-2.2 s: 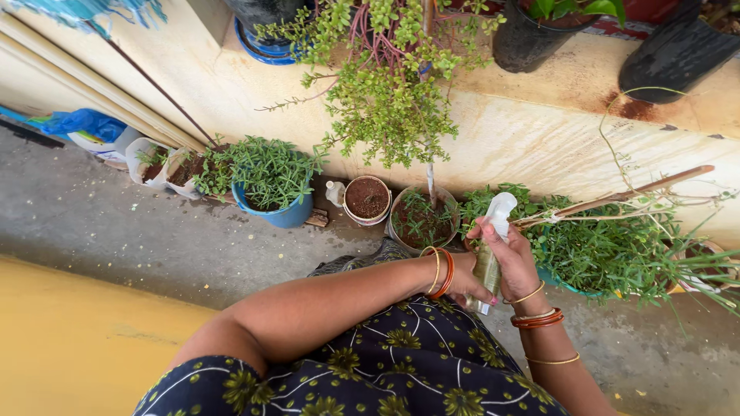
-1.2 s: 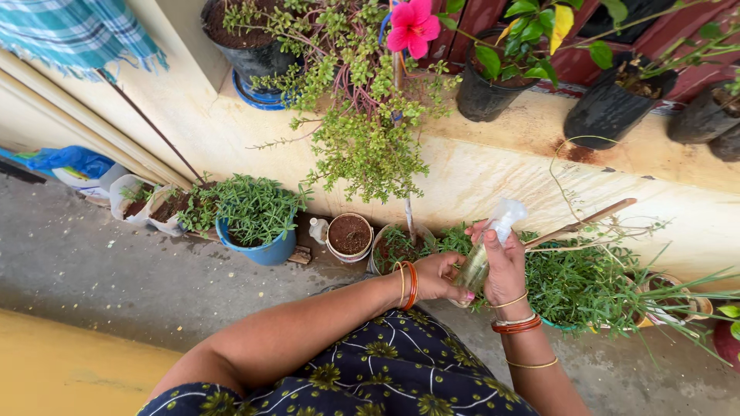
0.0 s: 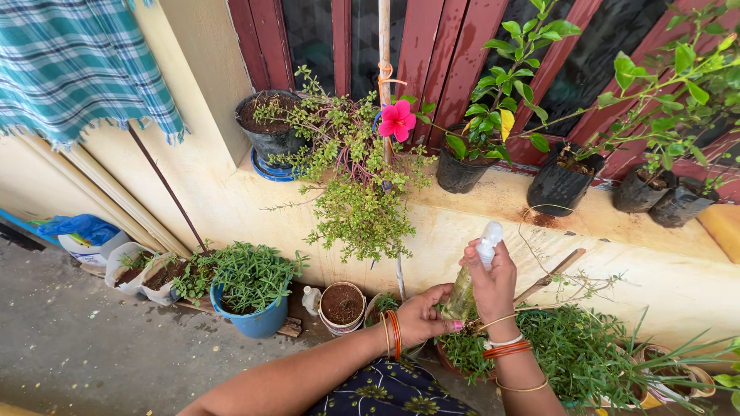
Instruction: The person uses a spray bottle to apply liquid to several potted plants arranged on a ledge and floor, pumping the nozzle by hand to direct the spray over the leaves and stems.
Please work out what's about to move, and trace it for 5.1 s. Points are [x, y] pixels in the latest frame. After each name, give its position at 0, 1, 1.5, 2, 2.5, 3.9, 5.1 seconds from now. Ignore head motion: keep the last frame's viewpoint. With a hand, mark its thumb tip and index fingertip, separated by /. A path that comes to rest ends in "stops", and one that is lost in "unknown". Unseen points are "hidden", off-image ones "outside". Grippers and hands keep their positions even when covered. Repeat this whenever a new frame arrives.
clear spray bottle with white nozzle: [472, 275] [479, 272] [478, 276] [486, 287] [475, 296] [492, 327] [436, 293]
left hand: [457, 324]/[458, 286] [454, 321]/[452, 277] [451, 320]/[453, 280] [452, 327]/[458, 288] [452, 335]/[460, 303] [447, 352]/[466, 313] [427, 337]/[437, 314]
right hand: [466, 249]/[472, 244] [451, 287]/[483, 240] [454, 282]/[491, 242] [460, 290]/[502, 253] [448, 302]/[496, 256] [478, 317]/[520, 309] [403, 292]/[446, 268]

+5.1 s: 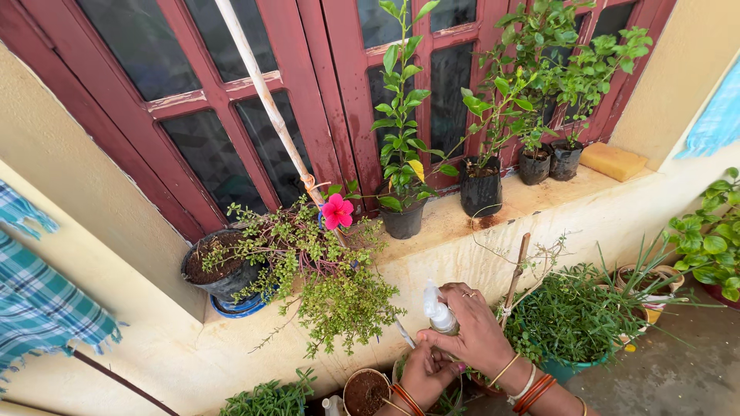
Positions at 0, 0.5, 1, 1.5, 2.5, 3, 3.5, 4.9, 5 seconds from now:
clear spray bottle with white nozzle: [443, 324] [459, 330] [486, 316] [542, 302] [641, 320] [621, 318] [607, 307] [653, 280] [649, 277]
left hand: [459, 367]/[454, 342] [478, 381]/[471, 354] [494, 359]/[492, 330] [555, 322]/[547, 295] [640, 365]/[628, 341] [629, 367]/[620, 335] [622, 358]/[595, 317] [651, 312]/[622, 280] [653, 317]/[627, 286]
right hand: [419, 338]/[439, 299] [430, 344]/[455, 302] [460, 321]/[490, 288] [531, 314]/[554, 261] [635, 325]/[657, 284] [616, 319]/[637, 280] [592, 300]/[622, 284] [672, 282]/[678, 230] [671, 279]/[668, 236]

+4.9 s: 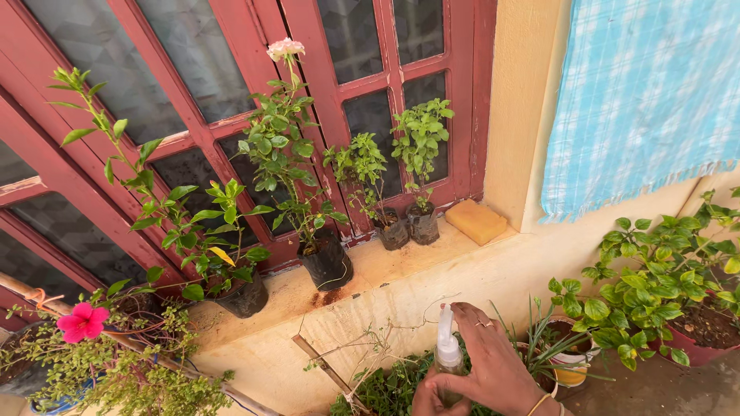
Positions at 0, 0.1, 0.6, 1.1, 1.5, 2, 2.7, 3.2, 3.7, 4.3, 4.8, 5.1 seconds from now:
clear spray bottle with white nozzle: [449, 359] [447, 354] [453, 368] [490, 376] [488, 372] [462, 361] [457, 369] [473, 364] [478, 368] [488, 362] [496, 357] [495, 356]
left hand: [461, 390]/[449, 348] [465, 395]/[453, 354] [477, 397]/[456, 346] [508, 409]/[490, 353] [509, 406]/[493, 358] [493, 406]/[484, 388] [496, 412]/[489, 386] [511, 414]/[506, 382] outside/[508, 379] [508, 406]/[493, 370] [514, 396]/[485, 361] [507, 391]/[483, 358]
right hand: [432, 374]/[454, 310] [429, 371]/[447, 316] [433, 386]/[456, 328] [470, 401]/[489, 343] [469, 400]/[487, 335] [441, 386]/[456, 327] [448, 399]/[452, 328] [459, 389]/[461, 330] [460, 382]/[464, 336] [473, 374]/[485, 323] [482, 373]/[497, 313] [480, 370]/[498, 311]

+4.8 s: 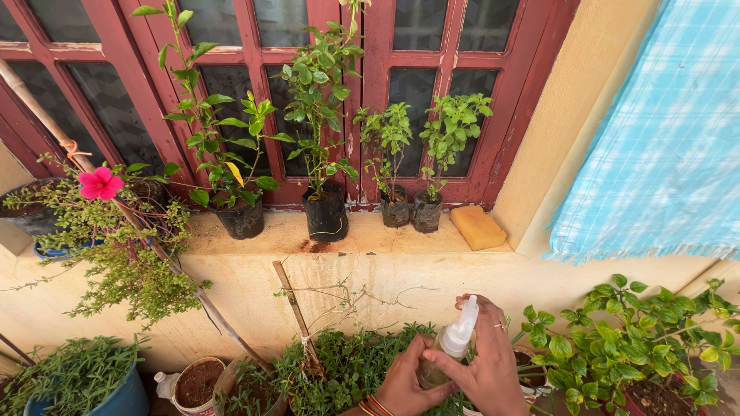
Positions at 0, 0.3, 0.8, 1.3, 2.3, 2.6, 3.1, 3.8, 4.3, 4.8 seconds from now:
clear spray bottle with white nozzle: [451, 346] [450, 344] [438, 347] [430, 350] [431, 317] [431, 322] [436, 323] [487, 306] [477, 310] [473, 314]
left hand: [455, 386]/[440, 349] [450, 381]/[439, 346] [445, 388]/[445, 335] [439, 382]/[427, 307] [448, 342]/[430, 288] [448, 343]/[430, 296] [451, 347]/[436, 296] [494, 334]/[485, 276] [487, 334]/[479, 276] [484, 332]/[471, 284]
right hand: [432, 352]/[466, 305] [431, 348]/[466, 303] [417, 361]/[443, 306] [409, 370]/[433, 306] [412, 333]/[424, 275] [407, 337]/[416, 284] [413, 335]/[426, 284] [463, 312]/[486, 267] [447, 322]/[479, 263] [441, 323]/[464, 270]

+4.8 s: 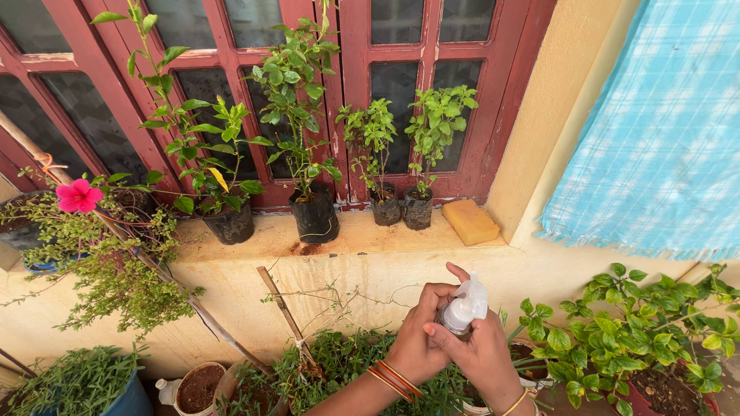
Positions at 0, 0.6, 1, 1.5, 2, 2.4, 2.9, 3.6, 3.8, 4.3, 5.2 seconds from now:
clear spray bottle with white nozzle: [458, 315] [436, 305] [412, 301] [442, 305] [451, 305] [447, 308] [429, 314] stops
left hand: [471, 333]/[456, 284] [449, 333]/[430, 277] [431, 319]/[408, 273] [454, 327]/[438, 277] [459, 334]/[450, 272] [456, 336]/[447, 273] [446, 333]/[424, 285] [445, 333]/[422, 289] [443, 337]/[416, 283] [446, 337]/[425, 290] [445, 340]/[422, 291]
right hand: [425, 326]/[449, 270] [413, 318]/[434, 263] [388, 312]/[408, 259] [417, 314]/[445, 261] [426, 312]/[458, 265] [421, 314]/[453, 264] [401, 324]/[426, 267] [400, 327]/[427, 264] stops

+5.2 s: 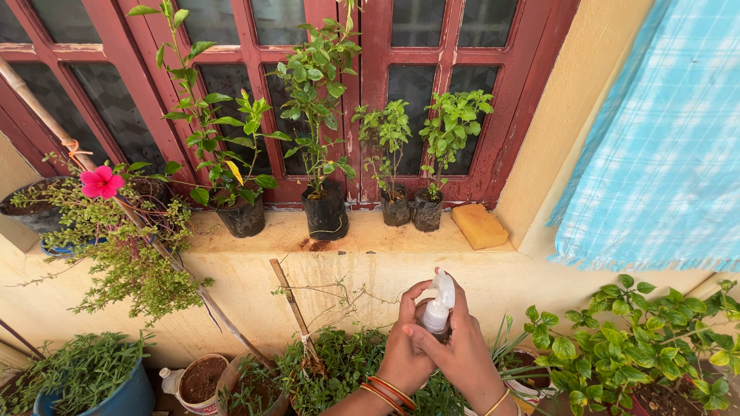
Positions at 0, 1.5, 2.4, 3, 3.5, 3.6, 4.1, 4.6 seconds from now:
clear spray bottle with white nozzle: [436, 315] [436, 318] [436, 320] [438, 320] [462, 321] stops
left hand: [452, 340]/[431, 290] [454, 344]/[431, 293] [455, 341]/[434, 297] [459, 344]/[433, 282] [476, 345]/[460, 292] [476, 349]/[459, 290] [478, 354]/[464, 292] [475, 354]/[464, 296]
right hand: [408, 327]/[439, 268] [408, 327]/[442, 271] [407, 329]/[440, 270] [411, 330]/[445, 272] [432, 329]/[461, 281] stops

